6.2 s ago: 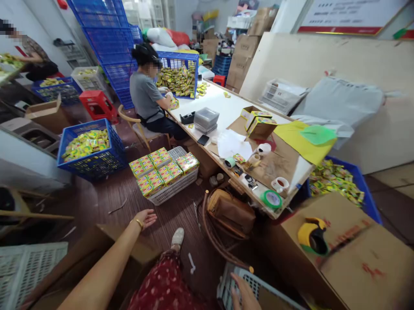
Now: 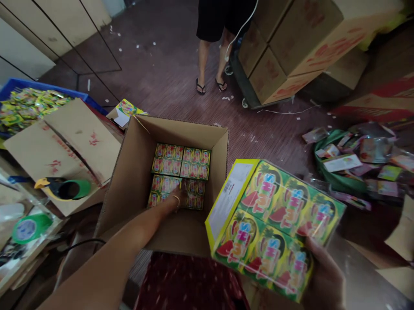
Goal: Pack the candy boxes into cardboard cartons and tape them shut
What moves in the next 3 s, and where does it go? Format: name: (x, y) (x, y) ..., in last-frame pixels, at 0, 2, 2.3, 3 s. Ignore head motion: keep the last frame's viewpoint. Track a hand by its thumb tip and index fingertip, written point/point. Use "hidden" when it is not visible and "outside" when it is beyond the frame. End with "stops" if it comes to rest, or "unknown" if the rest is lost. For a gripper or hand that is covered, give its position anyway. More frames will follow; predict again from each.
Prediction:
yellow-green candy box: (275, 228) (191, 194) stops
left hand: (185, 206)/(189, 202) (183, 206)/(184, 195) (186, 204)/(187, 198) (171, 186)/(173, 185)
right hand: (299, 235)/(288, 219) (193, 195)/(204, 188) (191, 196)/(203, 189) (188, 192)/(189, 186)

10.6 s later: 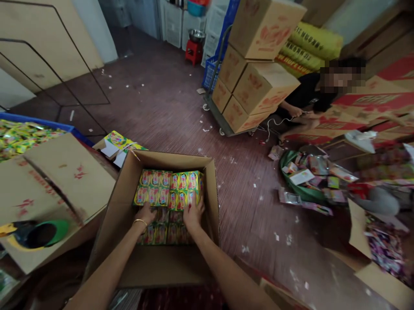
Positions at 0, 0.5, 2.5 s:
left hand: (158, 209)/(156, 205) (173, 202)/(175, 205) outside

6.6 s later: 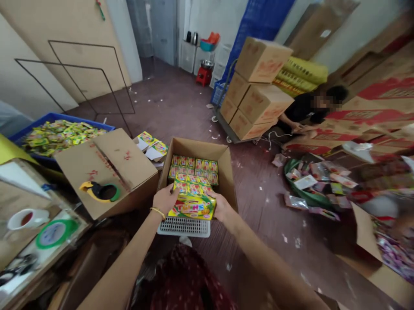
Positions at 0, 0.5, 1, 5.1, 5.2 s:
yellow-green candy box: (192, 198) (179, 189) (180, 194) stops
yellow-green candy box: hidden hidden hidden (93, 279) (109, 259)
left hand: (178, 188)/(175, 187) (172, 197)/(170, 195) (166, 214)/(161, 204) outside/(71, 288) (70, 300)/(87, 269)
right hand: (204, 192)/(200, 191) (191, 196)/(192, 187) (181, 193)/(186, 188) (220, 232)/(221, 214) (220, 234)/(220, 216)

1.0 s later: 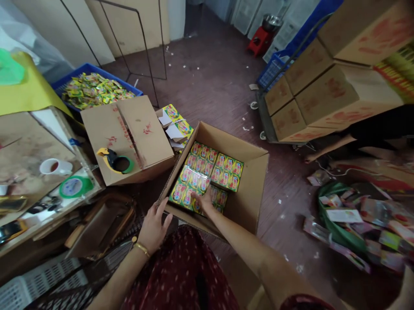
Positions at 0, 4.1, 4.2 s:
yellow-green candy box: hidden (85, 260) (101, 249)
left hand: (169, 213)/(167, 198) (40, 295)/(65, 261) (55, 285)/(79, 252)
right hand: (192, 191)/(199, 184) (225, 256)/(232, 236) (225, 258)/(231, 237)

